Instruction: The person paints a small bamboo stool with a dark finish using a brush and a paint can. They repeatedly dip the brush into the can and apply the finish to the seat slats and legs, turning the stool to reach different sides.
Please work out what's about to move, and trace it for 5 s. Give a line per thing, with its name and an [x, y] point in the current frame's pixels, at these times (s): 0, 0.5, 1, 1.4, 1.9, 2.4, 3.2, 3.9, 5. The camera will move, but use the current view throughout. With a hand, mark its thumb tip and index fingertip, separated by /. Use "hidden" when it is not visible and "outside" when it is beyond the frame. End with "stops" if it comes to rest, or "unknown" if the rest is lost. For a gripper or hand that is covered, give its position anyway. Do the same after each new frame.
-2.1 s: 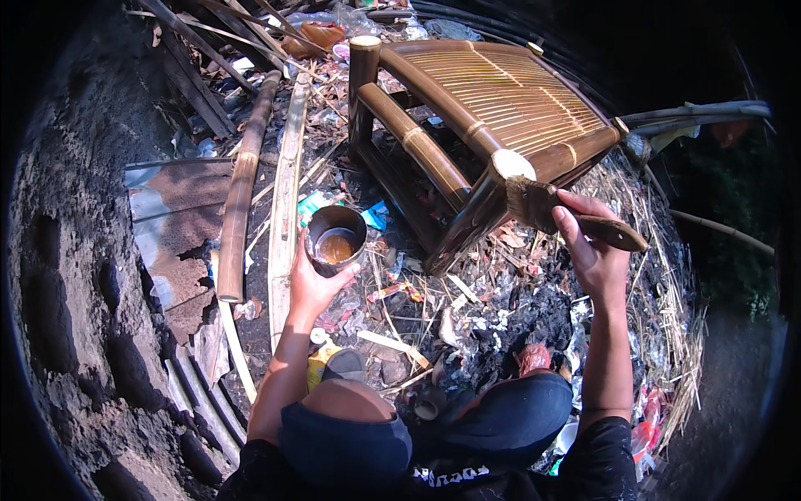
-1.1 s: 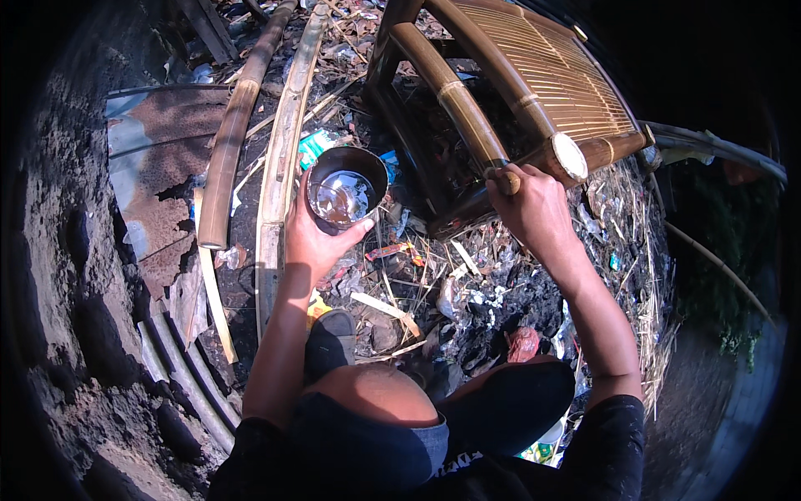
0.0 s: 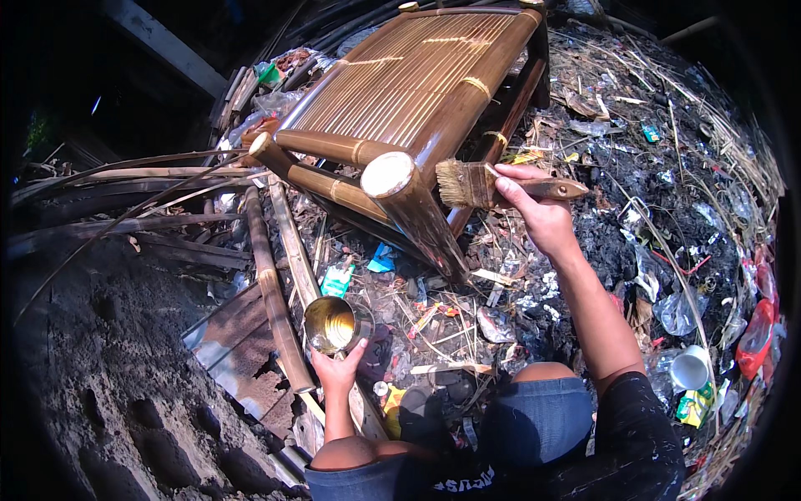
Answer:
wooden-handled paintbrush: [506, 187] [489, 181] [484, 255] [472, 174] [484, 281] [484, 272] [465, 240] [476, 212] [483, 250]
right hand: [500, 183]/[494, 173] [477, 177]/[473, 175] [475, 256]/[472, 247] [463, 173]/[462, 167] [479, 275]/[478, 273] [479, 263]/[483, 279] [474, 251]/[478, 242] [484, 227]/[480, 221] [477, 246]/[475, 243]

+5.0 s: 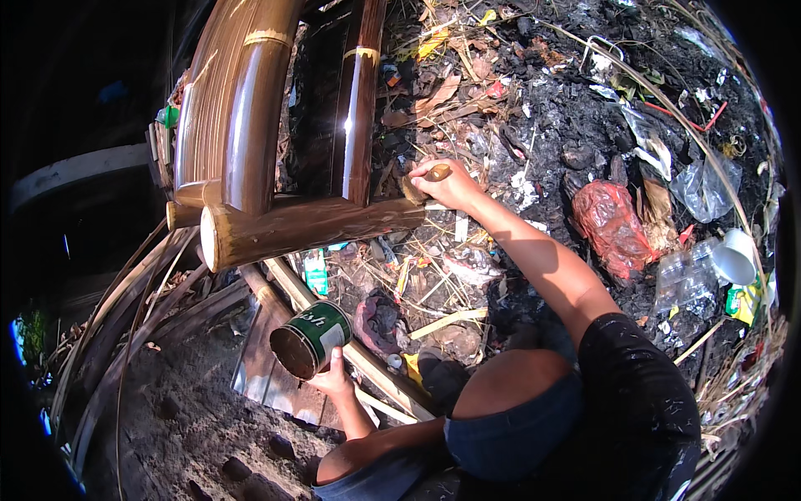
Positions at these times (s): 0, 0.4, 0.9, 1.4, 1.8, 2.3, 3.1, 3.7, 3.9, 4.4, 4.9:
wooden-handled paintbrush: [424, 180] [428, 181] [441, 190] [430, 188] [420, 153] [370, 264] [317, 227] [274, 206] [333, 225] [324, 218] [218, 248]
left hand: [334, 347]/[301, 339] [338, 346]/[307, 337] [339, 346]/[308, 339] [345, 348]/[313, 338] [341, 347]/[310, 339] [333, 347]/[306, 344] [330, 352]/[307, 351] [322, 349]/[308, 348] [323, 351]/[307, 352] [326, 353]/[312, 355] [315, 351]/[299, 353]
right hand: [414, 182]/[413, 176] [419, 179]/[420, 178] [428, 188]/[427, 184] [425, 182]/[422, 177] [412, 147]/[408, 135] [364, 264]/[347, 256] [318, 229]/[318, 225] [282, 215]/[280, 213] [333, 223]/[335, 219] [322, 217]/[325, 216] [227, 255]/[225, 247]

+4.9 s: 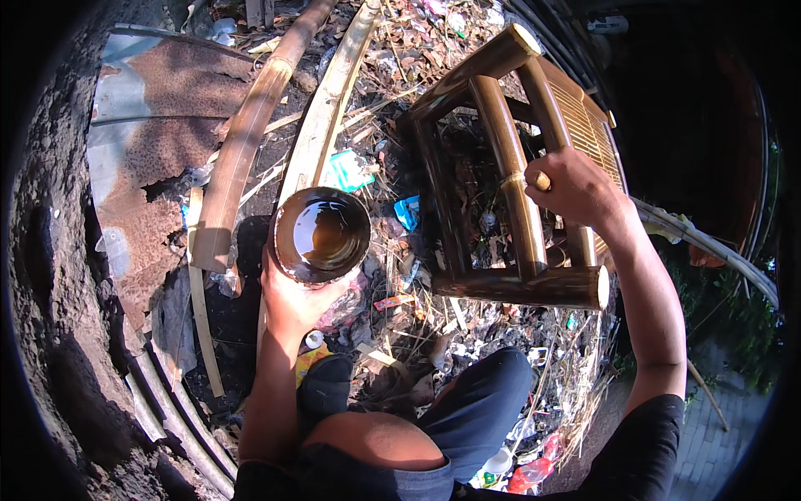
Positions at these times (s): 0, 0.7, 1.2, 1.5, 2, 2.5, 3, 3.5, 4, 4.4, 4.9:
green paint can: [320, 235] [329, 242] [337, 247] [336, 252] [316, 254] [328, 254] [327, 269] [318, 264] [308, 261] [299, 259] [298, 267]
wooden-handled paintbrush: [542, 183] [535, 103] [560, 213] [551, 169] [529, 92] [572, 200] [522, 194] [516, 211] [486, 73] [447, 68] [421, 137]
left hand: [348, 269]/[297, 220] [356, 280]/[306, 227] [361, 281]/[335, 239] [365, 289]/[321, 238] [350, 295]/[301, 245] [360, 294]/[333, 255] [361, 307]/[312, 252] [352, 307]/[307, 250] [340, 299]/[283, 244] [328, 299]/[284, 251] [324, 300]/[286, 249]
right hand: [530, 190]/[529, 179] [536, 126]/[538, 111] [555, 216]/[568, 203] [549, 185]/[554, 168] [516, 95]/[526, 86] [563, 206]/[576, 203] [516, 215]/[517, 203] [512, 209]/[508, 206] [479, 76]/[482, 73] [455, 64]/[455, 57] [418, 132]/[413, 127]

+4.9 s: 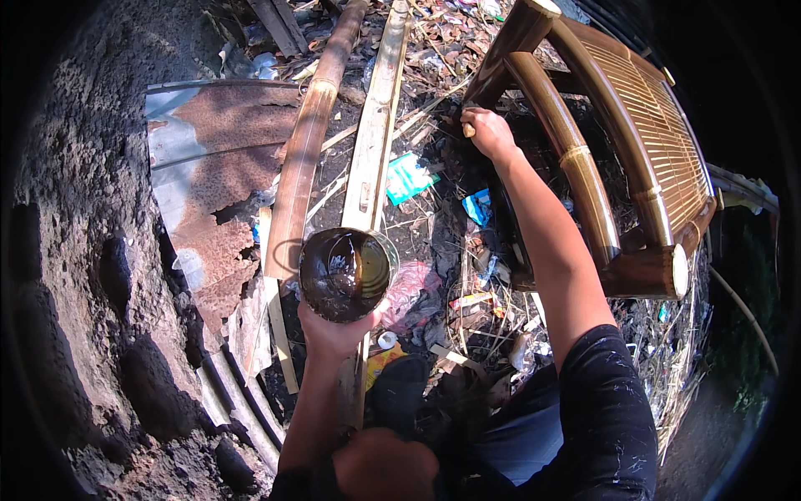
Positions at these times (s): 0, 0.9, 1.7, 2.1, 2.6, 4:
green paint can: [348, 273] [395, 280] [449, 308] [462, 308] [481, 304] [486, 272]
wooden-handled paintbrush: [468, 129] [498, 234] [602, 348] [593, 350] [692, 299] [623, 358]
left hand: [376, 303]/[335, 258] [424, 318]/[405, 287] [463, 339]/[449, 301] [465, 336]/[459, 299] [480, 338]/[475, 300] [489, 317]/[479, 268]
right hand: [464, 124]/[459, 120] [503, 250]/[504, 242] [601, 347]/[606, 338] [601, 340]/[595, 335] [700, 297]/[692, 287] [624, 352]/[621, 352]

